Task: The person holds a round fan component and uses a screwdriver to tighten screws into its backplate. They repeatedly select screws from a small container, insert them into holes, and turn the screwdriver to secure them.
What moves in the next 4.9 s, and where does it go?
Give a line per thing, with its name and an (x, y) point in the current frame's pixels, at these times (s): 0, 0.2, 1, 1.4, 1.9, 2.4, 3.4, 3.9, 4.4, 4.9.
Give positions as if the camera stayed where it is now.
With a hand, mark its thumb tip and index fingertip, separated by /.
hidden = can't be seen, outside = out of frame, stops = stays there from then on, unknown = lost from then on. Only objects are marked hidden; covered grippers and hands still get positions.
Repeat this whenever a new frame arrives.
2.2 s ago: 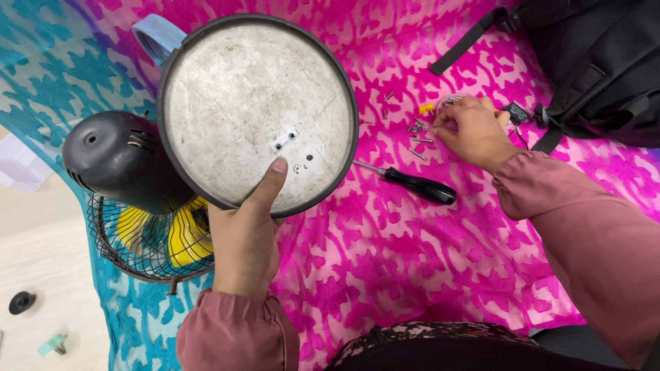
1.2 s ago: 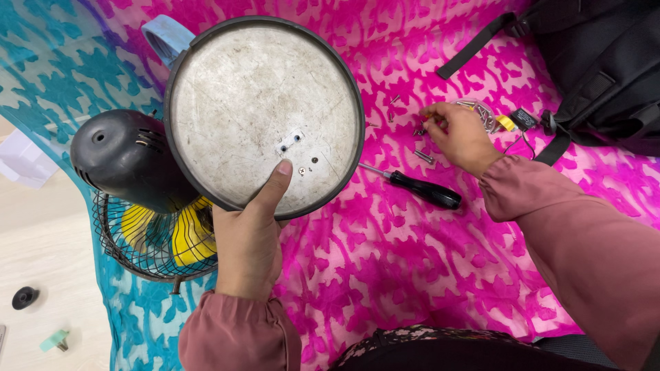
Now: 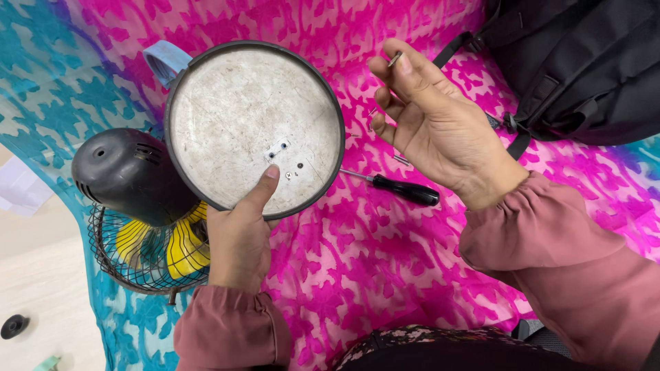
round fan base with black rim and blue arm: (255, 130) (253, 130) (256, 128) (257, 127) (262, 127) (265, 127) (244, 128) (243, 123) stops
small metal screw: (394, 60) (333, 102) (289, 142) (286, 142) (291, 141) (293, 145) hidden hidden hidden hidden
left hand: (274, 172)/(246, 141) (272, 172)/(249, 149) (275, 170)/(258, 146) (277, 170)/(261, 147) (281, 169)/(267, 149) (283, 171)/(267, 150) (265, 170)/(235, 141) (268, 164)/(228, 137) (267, 165)/(229, 138) (266, 164)/(233, 138)
right hand: (409, 64)/(386, 46) (344, 114)/(333, 96) (298, 144)/(292, 138) (296, 145)/(292, 137) (298, 142)/(298, 136) (302, 146)/(299, 138) (427, 141)/(451, 115) (408, 146)/(430, 124) (411, 146)/(437, 128) (413, 137)/(443, 122)

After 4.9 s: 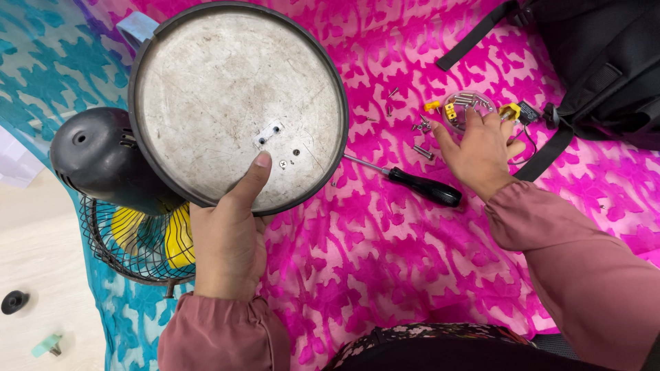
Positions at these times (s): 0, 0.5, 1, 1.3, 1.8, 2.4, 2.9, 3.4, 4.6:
right hand: (436, 129)/(471, 112) (447, 146)/(483, 128) (497, 133)/(487, 125) (503, 131)/(488, 122) (503, 136)/(492, 118) (465, 151)/(481, 124) (473, 141)/(485, 125) (490, 122)/(493, 114) (486, 110)/(491, 107)

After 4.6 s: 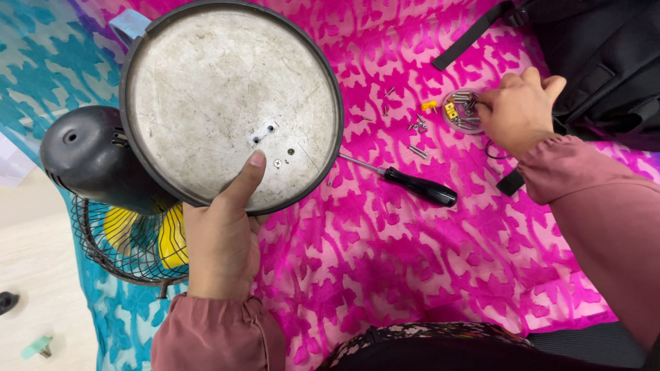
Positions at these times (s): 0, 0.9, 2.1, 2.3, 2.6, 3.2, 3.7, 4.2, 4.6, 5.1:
round fan base with black rim and blue arm: (231, 107) (227, 108) (245, 122) (249, 126) (246, 125) (249, 124) (252, 125) (260, 124) (258, 123) (256, 120)
small metal screw: hidden (472, 103) (311, 144) (280, 139) (271, 144) (277, 142) (276, 141) (286, 138) stops
left hand: (260, 159)/(218, 122) (258, 161)/(214, 127) (266, 166)/(258, 145) (268, 173)/(261, 150) (272, 172)/(263, 146) (278, 167)/(270, 151) (279, 169)/(274, 152) (285, 168)/(275, 151) (281, 172)/(273, 152) (281, 169)/(265, 143)
right hand: (481, 109)/(486, 106) (476, 109)/(483, 102) (331, 143)/(325, 129) (304, 145)/(302, 127) (295, 144)/(291, 132) (296, 144)/(295, 130) (295, 140)/(295, 126) (303, 134)/(310, 123) (329, 90)/(321, 85) (406, 206)/(414, 179)

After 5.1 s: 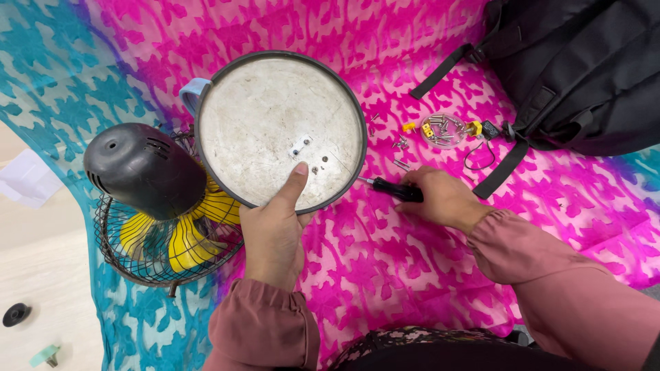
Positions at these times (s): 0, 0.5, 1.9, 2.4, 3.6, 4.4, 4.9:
round fan base with black rim and blue arm: (280, 132) (276, 131) (268, 124) (270, 124) (272, 125) (273, 124) (267, 124)
black-handled screwdriver: (394, 190) (451, 77) (394, 123) (394, 119) (414, 101) (402, 106) (397, 96)
left hand: (302, 169)/(285, 152) (298, 167)/(279, 146) (293, 156)/(273, 141) (294, 161)/(273, 145) stops
right hand: (401, 209)/(407, 187) (443, 79)/(463, 59) (394, 141)/(420, 97) (392, 136)/(418, 93) (427, 99)/(450, 75) (408, 106)/(436, 85) (400, 91)/outside

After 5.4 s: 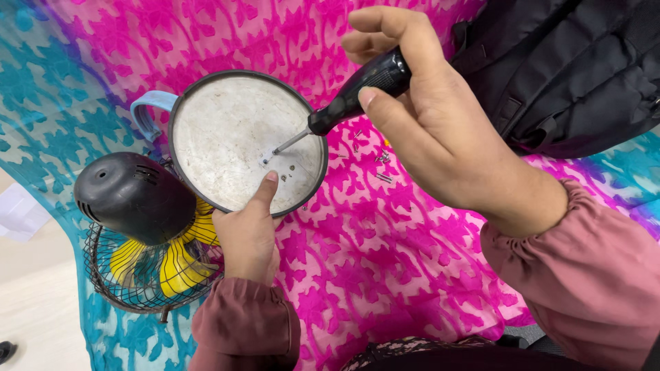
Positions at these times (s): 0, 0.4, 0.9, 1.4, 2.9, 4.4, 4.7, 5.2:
round fan base with black rim and blue arm: (247, 144) (268, 143) (267, 141) (269, 145) (264, 142) (253, 147) (258, 148) (260, 148)
black-handled screwdriver: (343, 105) (348, 88) (349, 91) (361, 99) (342, 94) (347, 110) (364, 114) (354, 109)
small metal screw: (275, 151) (292, 154) (292, 152) (294, 156) (290, 151) (280, 155) (286, 156) (286, 157)
left hand: (273, 175)/(251, 162) (287, 178)/(269, 165) (286, 179)/(267, 166) (287, 180)/(270, 166) (283, 177)/(263, 162) (273, 177)/(252, 165) (279, 182)/(256, 166) (280, 182)/(259, 166)
right hand: (369, 81)/(353, 23) (351, 72)/(350, 29) (355, 72)/outside (367, 78)/(384, 30) (345, 57)/(356, 20) (368, 106)/(358, 65) (376, 90)/(381, 56) (362, 88)/(361, 46)

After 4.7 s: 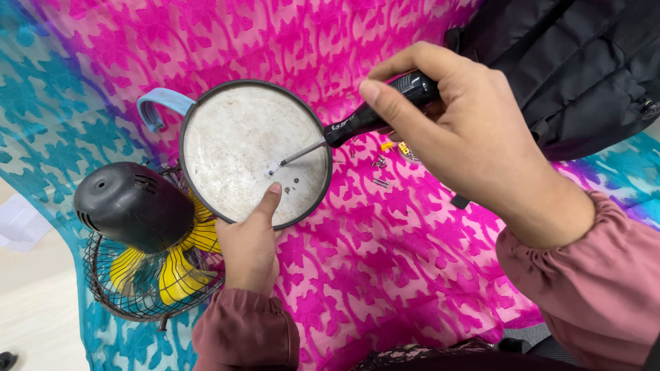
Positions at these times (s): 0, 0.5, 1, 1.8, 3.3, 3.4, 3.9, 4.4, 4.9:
round fan base with black rim and blue arm: (256, 155) (257, 155) (273, 156) (256, 153) (262, 157) (263, 157) (253, 157) (253, 155) (251, 151)
black-handled screwdriver: (358, 122) (347, 117) (390, 131) (405, 167) (367, 190) (367, 190) (436, 215) (446, 217) (464, 214)
left hand: (276, 189)/(254, 173) (277, 188)/(257, 173) (285, 192)/(267, 176) (276, 186)/(255, 169) (280, 192)/(264, 177) (281, 192)/(266, 177) (272, 189)/(251, 172) (272, 189)/(245, 170) (269, 186)/(241, 166)
right hand: (369, 98)/(373, 66) (354, 97)/(353, 56) (513, 10)/(502, 24) (363, 111)/(365, 104) (300, 170)/(299, 172) (300, 167)/(299, 172) (399, 165)/(398, 170) (414, 176)/(415, 178) (424, 172)/(427, 175)

